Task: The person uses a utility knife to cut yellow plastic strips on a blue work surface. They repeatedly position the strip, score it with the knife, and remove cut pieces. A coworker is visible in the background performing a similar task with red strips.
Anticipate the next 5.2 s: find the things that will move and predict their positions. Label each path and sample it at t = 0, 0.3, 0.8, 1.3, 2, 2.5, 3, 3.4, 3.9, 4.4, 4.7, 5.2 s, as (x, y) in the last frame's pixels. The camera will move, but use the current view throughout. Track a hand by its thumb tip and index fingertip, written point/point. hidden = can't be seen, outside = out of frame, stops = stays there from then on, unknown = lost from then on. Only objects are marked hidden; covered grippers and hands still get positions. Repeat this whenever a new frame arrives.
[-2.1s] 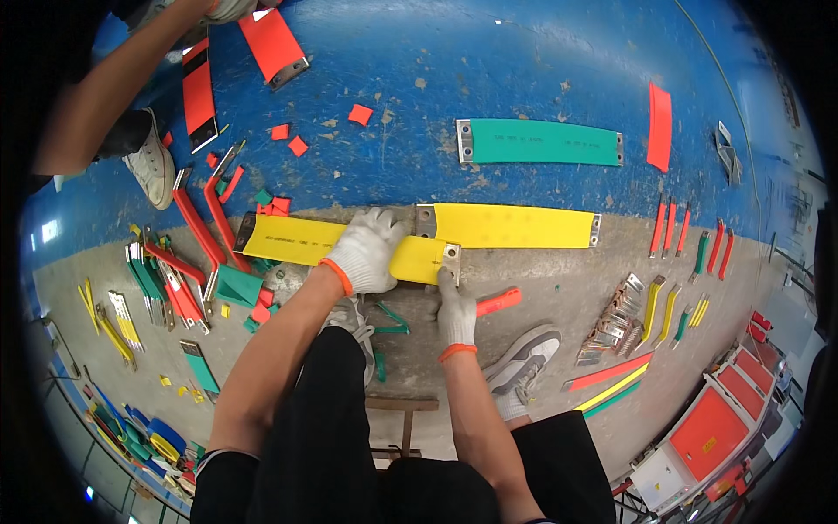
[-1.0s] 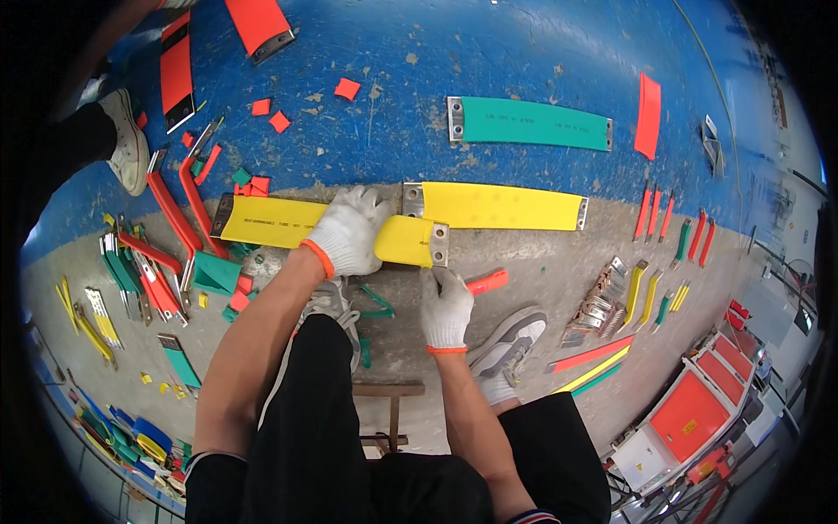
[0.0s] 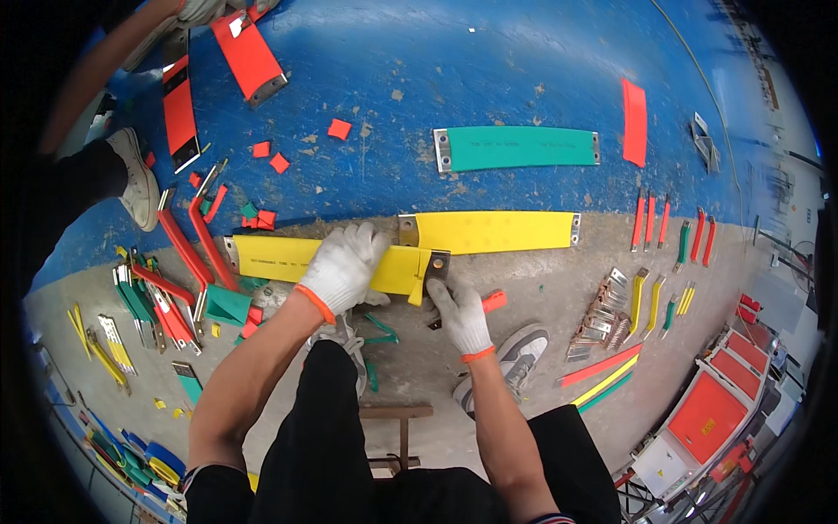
yellow sleeved strip with metal ends: (338, 263) (333, 260) (336, 267) (336, 262) (329, 265) (337, 260) (337, 280) (278, 245) (286, 178) (318, 290) (326, 298) (329, 291)
red utility knife: (487, 304) (487, 304) (487, 304) (487, 304) (487, 304) (487, 304) (487, 304) (487, 304) (487, 304) (458, 327) (460, 309) (458, 295)
thin yellow sleeve offcut: (418, 278) (418, 269) (405, 280) (433, 306) (502, 338) (410, 364) stops
left hand: (384, 294)/(378, 244) (382, 270)/(368, 243) (381, 268)/(379, 264) (386, 274)/(383, 249) (373, 276)/(377, 236) (384, 275)/(385, 239) (302, 268)/(314, 259) (227, 243)/(267, 222) (273, 197)/(276, 204) (357, 278)/(319, 278) (375, 291)/(327, 291) (366, 286)/(345, 266)
right hand: (432, 284)/(429, 286) (434, 272)/(432, 270) (435, 266)/(425, 261) (433, 265)/(425, 277) (485, 313)/(486, 322) (445, 243)/(440, 247) (440, 290)/(433, 293) (406, 322)/(400, 320) (419, 312)/(417, 311) (471, 318)/(470, 307) (469, 309)/(476, 299) (445, 295)/(447, 296)

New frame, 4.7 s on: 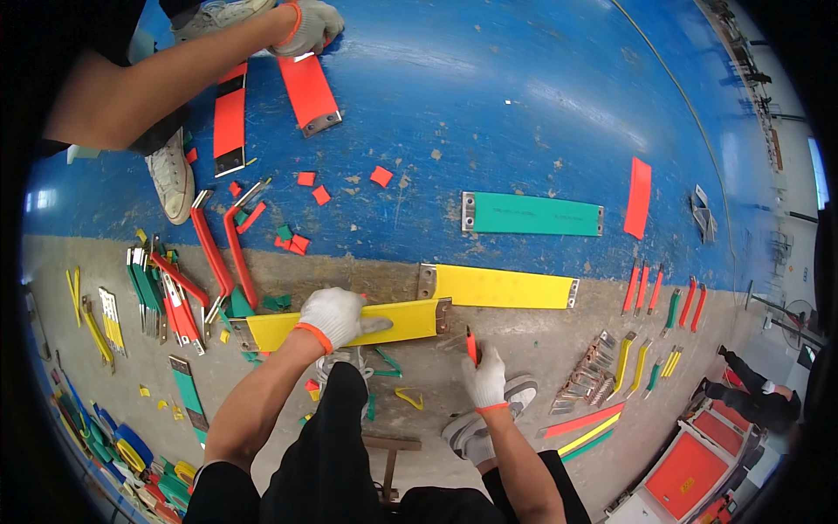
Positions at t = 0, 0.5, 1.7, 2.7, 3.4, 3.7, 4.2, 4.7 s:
yellow sleeved strip with metal ends: (343, 326) (347, 321) (340, 324) (339, 344) (347, 340) (346, 340) (342, 343) (338, 346)
red utility knife: (473, 350) (471, 337) (481, 352) (466, 339) (490, 343) (489, 343) (479, 337) (461, 317)
left hand: (391, 326)/(344, 320) (381, 321)/(364, 300) (390, 347)/(415, 315) (397, 361)/(419, 334) stops
right hand: (469, 354)/(476, 346) (451, 339)/(451, 341) (441, 352)/(444, 353) (435, 345)/(437, 355) (425, 342)/(426, 357) (423, 343)/(424, 358) (427, 343)/(431, 353) (442, 340)/(443, 347)

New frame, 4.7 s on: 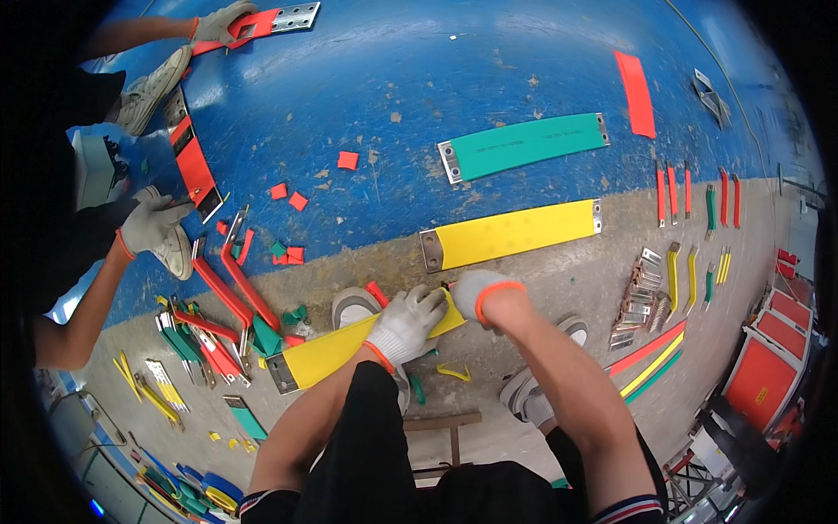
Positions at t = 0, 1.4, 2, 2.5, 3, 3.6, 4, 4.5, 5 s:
yellow sleeved strip with metal ends: (367, 341) (375, 328) (376, 332) (377, 332) (370, 333) (373, 336) (379, 336) (370, 320) (366, 305)
red utility knife: (452, 286) (445, 307) (450, 318) (456, 335) (461, 342) (455, 349) (462, 346) (461, 330) (453, 317)
left hand: (432, 339)/(443, 304) (429, 332)/(437, 306) (428, 331)/(438, 303) (425, 333)/(438, 304) (423, 332)/(437, 303) (427, 335)/(428, 295) (429, 330)/(431, 291) (433, 318)/(431, 297) (426, 310)/(427, 298)
right hand: (468, 305)/(473, 312) (452, 324)/(453, 325) (456, 336)/(457, 337) (464, 355)/(467, 353) (470, 361)/(470, 361) (453, 359)/(465, 364) (457, 353)/(469, 360) (455, 338)/(470, 344) (446, 326)/(460, 337)

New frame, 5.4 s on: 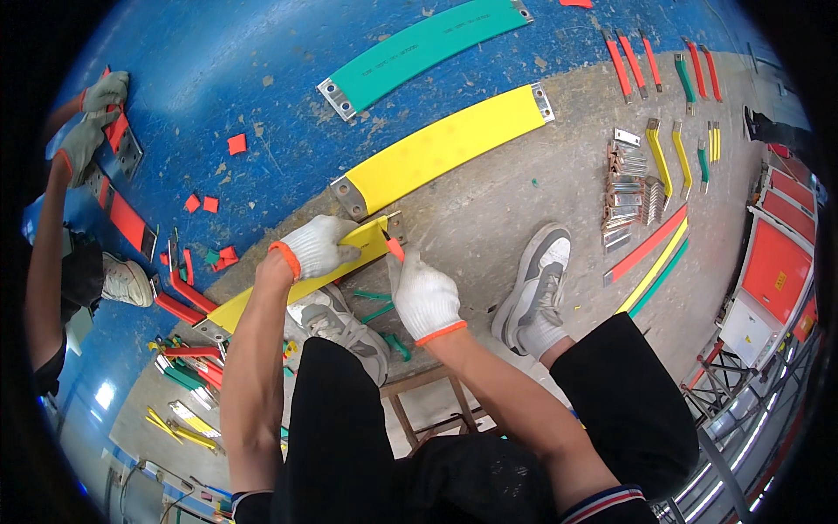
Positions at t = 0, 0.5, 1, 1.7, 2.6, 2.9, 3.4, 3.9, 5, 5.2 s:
red utility knife: (395, 249) (394, 248) (394, 249) (397, 260) (404, 281) (410, 263) (399, 253) (405, 253) (457, 234) (442, 239)
right hand: (391, 263)/(411, 266) (389, 262)/(411, 262) (389, 261)/(409, 262) (392, 271)/(411, 275) (400, 291)/(415, 290) (408, 275)/(420, 276) (399, 265)/(414, 263) (408, 262)/(421, 264) (458, 245)/(476, 234) (435, 239)/(454, 225)

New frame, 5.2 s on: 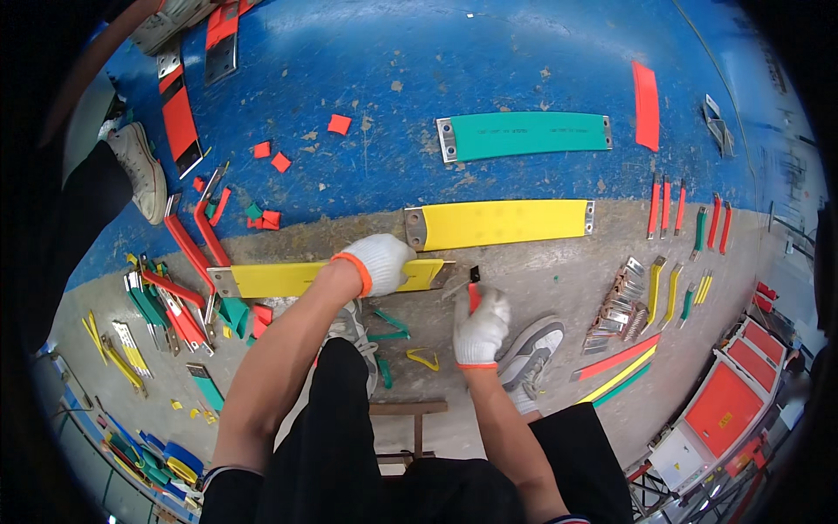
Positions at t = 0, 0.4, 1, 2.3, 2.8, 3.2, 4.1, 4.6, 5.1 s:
yellow sleeved strip with metal ends: (327, 278) (331, 288) (336, 306) (346, 314) (344, 315) (347, 313) (344, 332) (350, 345) (352, 343)
left hand: (401, 276)/(403, 264) (400, 283)/(405, 274) (398, 308)/(401, 293) (399, 328)/(405, 279) (398, 325)/(406, 278) (400, 319)/(407, 273) (409, 323)/(405, 317) (412, 337)/(411, 329) (406, 332)/(406, 326)
right hand: (463, 293)/(482, 288) (439, 280)/(436, 288) (450, 310)/(447, 317) (434, 333)/(432, 332) (442, 330)/(443, 331) (450, 325)/(453, 320) (453, 319)/(457, 298) stops

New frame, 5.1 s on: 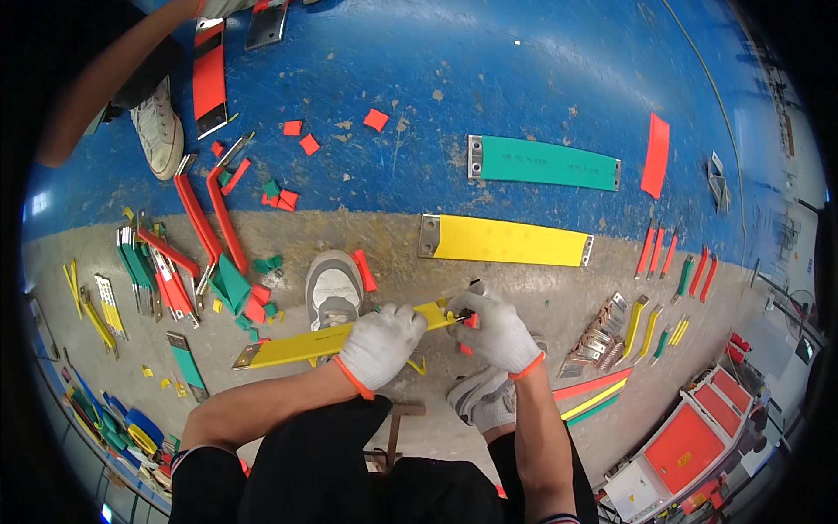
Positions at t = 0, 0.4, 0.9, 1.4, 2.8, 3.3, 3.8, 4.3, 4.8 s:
yellow sleeved strip with metal ends: (351, 337) (347, 335) (351, 335) (343, 303) stops
red utility knife: (471, 321) (471, 321) hidden hidden (471, 309) (446, 329) (439, 315) (438, 313) (440, 323)
left hand: (405, 333)/(405, 326) (403, 322)/(409, 305) (400, 319)/(408, 300) (397, 293)/(390, 266) (394, 302)/(404, 249) stops
right hand: (455, 330)/(455, 309) (454, 307)/(458, 300) (465, 293)/(464, 289) (472, 279)/(470, 279) (466, 316)/(490, 306) (440, 336)/(442, 332) (439, 324)/(440, 327) (440, 322)/(440, 330) (438, 334)/(442, 341)

